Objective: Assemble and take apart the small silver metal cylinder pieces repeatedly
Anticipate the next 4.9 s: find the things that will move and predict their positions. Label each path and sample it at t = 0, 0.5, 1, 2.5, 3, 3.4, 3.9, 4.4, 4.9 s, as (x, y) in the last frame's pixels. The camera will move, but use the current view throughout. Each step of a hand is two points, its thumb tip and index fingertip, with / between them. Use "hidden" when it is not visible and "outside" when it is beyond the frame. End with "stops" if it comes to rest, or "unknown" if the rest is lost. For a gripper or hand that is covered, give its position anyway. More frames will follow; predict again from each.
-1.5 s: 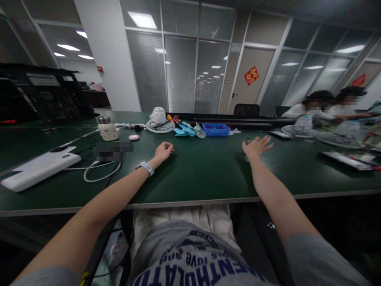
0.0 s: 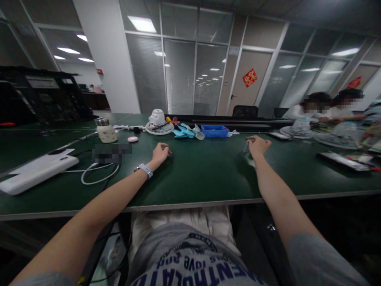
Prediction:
small silver metal cylinder: hidden hidden hidden (190, 151) (188, 151) (198, 144) (259, 146) (257, 148) (257, 148)
tiny dark metal pin: (247, 139) (247, 139) hidden hidden hidden hidden (178, 155) stops
left hand: (167, 149)/(167, 146) (168, 149)/(168, 146) (169, 150)/(168, 147) (186, 148)/(182, 140) (182, 146)/(175, 138) (179, 153)/(173, 146) (173, 151)/(173, 147) (168, 148)/(167, 145) (167, 148)/(167, 145)
right hand: (250, 138)/(248, 139) (250, 139)/(247, 139) (245, 148)/(248, 139) (183, 156)/(185, 141) (183, 156)/(185, 142) (195, 148)/(198, 135) (256, 146)/(264, 141) (212, 140)/(212, 133) (178, 156)/(175, 156)

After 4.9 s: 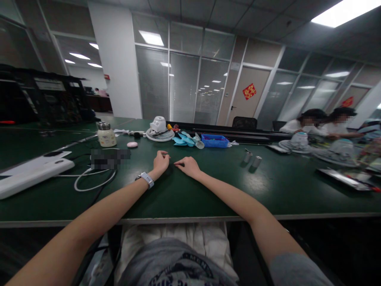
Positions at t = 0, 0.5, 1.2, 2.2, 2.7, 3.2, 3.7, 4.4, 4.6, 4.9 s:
small silver metal cylinder: (248, 157) (248, 157) (248, 157) (249, 157) (195, 154) (186, 163) (189, 162) (246, 158) stops
tiny dark metal pin: (175, 164) (257, 150) (257, 154) hidden hidden hidden hidden hidden hidden (176, 165)
left hand: (167, 156)/(166, 153) (167, 156)/(167, 154) (168, 157)/(167, 154) (168, 158)/(168, 154) (179, 156)/(177, 151) (185, 160)/(184, 152) (179, 165)/(176, 159) (178, 159)/(174, 157) (175, 157)/(172, 155) (171, 154)/(168, 154)
right hand: (177, 165)/(173, 165) (257, 152)/(256, 148) (260, 155)/(258, 153) (246, 155)/(252, 156) (194, 156)/(197, 153) (182, 165)/(186, 163) (187, 159)/(192, 159) (242, 155)/(250, 156) (241, 153)/(252, 151) (196, 158)/(193, 152)

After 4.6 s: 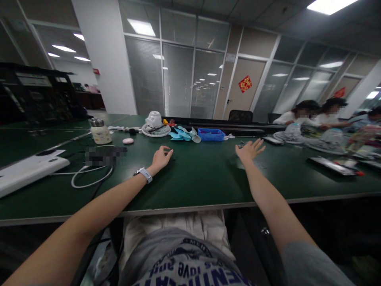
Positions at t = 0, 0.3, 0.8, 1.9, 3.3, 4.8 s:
small silver metal cylinder: (240, 148) (239, 149) (239, 149) (239, 149) (236, 143) (239, 140)
tiny dark metal pin: hidden (174, 159) (174, 158) (239, 142) hidden hidden
right hand: (237, 146)/(248, 142) (193, 151)/(190, 146) (178, 158)/(173, 156) (241, 144)/(239, 141) (232, 144)/(240, 132) (235, 139)/(242, 131)

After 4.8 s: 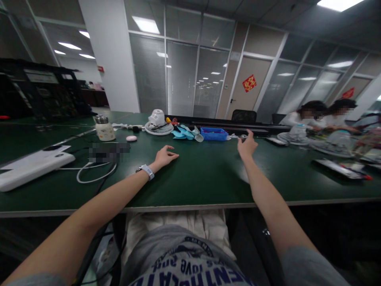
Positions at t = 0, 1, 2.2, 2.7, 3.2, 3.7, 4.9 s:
small silver metal cylinder: (243, 140) (243, 149) (243, 149) (243, 149) (243, 148) (185, 153) (185, 155)
tiny dark metal pin: hidden (175, 155) (253, 147) hidden hidden hidden hidden
left hand: (178, 156)/(174, 149) (164, 153)/(169, 151) (165, 153)/(169, 151) (165, 153)/(170, 152) (166, 154)/(171, 152) (183, 149)/(181, 143) (178, 154)/(173, 148)
right hand: (239, 139)/(246, 131) (175, 158)/(174, 153) (254, 148)/(255, 148) (248, 151)/(256, 145) (237, 145)/(243, 146) (183, 154)/(186, 152) (182, 156)/(187, 154)

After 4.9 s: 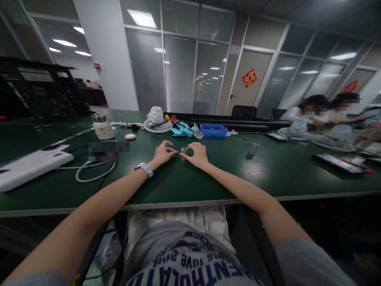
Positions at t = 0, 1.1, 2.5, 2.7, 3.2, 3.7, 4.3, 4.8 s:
small silver metal cylinder: (184, 152) (242, 144) stops
small silver metal cylinder: (254, 149) hidden hidden hidden hidden hidden (236, 139) (188, 150)
tiny dark metal pin: hidden (175, 154) (244, 139) (243, 140) (243, 140) hidden hidden hidden
left hand: (177, 152)/(172, 145) (170, 149)/(170, 145) (170, 150)/(170, 146) (170, 150)/(170, 146) (170, 150)/(170, 146) (171, 150)/(170, 146) (174, 149)/(172, 145) (185, 148)/(184, 142)
right hand: (181, 153)/(187, 151) (236, 140)/(246, 137) (247, 138)/(247, 139) (245, 140)/(245, 141) (245, 140)/(245, 141) (245, 144)/(249, 137) (230, 141)/(240, 131) (182, 155)/(184, 139)

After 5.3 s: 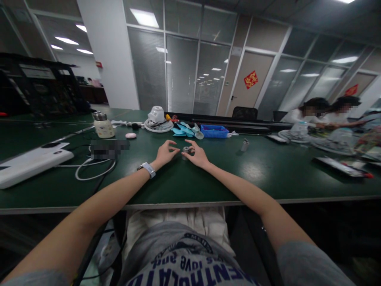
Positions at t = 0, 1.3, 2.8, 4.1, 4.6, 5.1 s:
small silver metal cylinder: (245, 145) (245, 145) (245, 145) (241, 144) (182, 151) (181, 152)
small silver metal cylinder: (187, 150) (255, 151) stops
tiny dark metal pin: hidden (177, 155) (255, 146) hidden hidden hidden
left hand: (180, 149)/(176, 144) (170, 144)/(169, 146) (171, 145)/(170, 147) (174, 147)/(172, 148) (183, 146)/(179, 140) (176, 143)/(170, 137)
right hand: (183, 154)/(186, 140) (176, 157)/(177, 152) (258, 146)/(257, 145) (236, 141)/(240, 143) (181, 151)/(183, 150) (179, 152)/(184, 150)

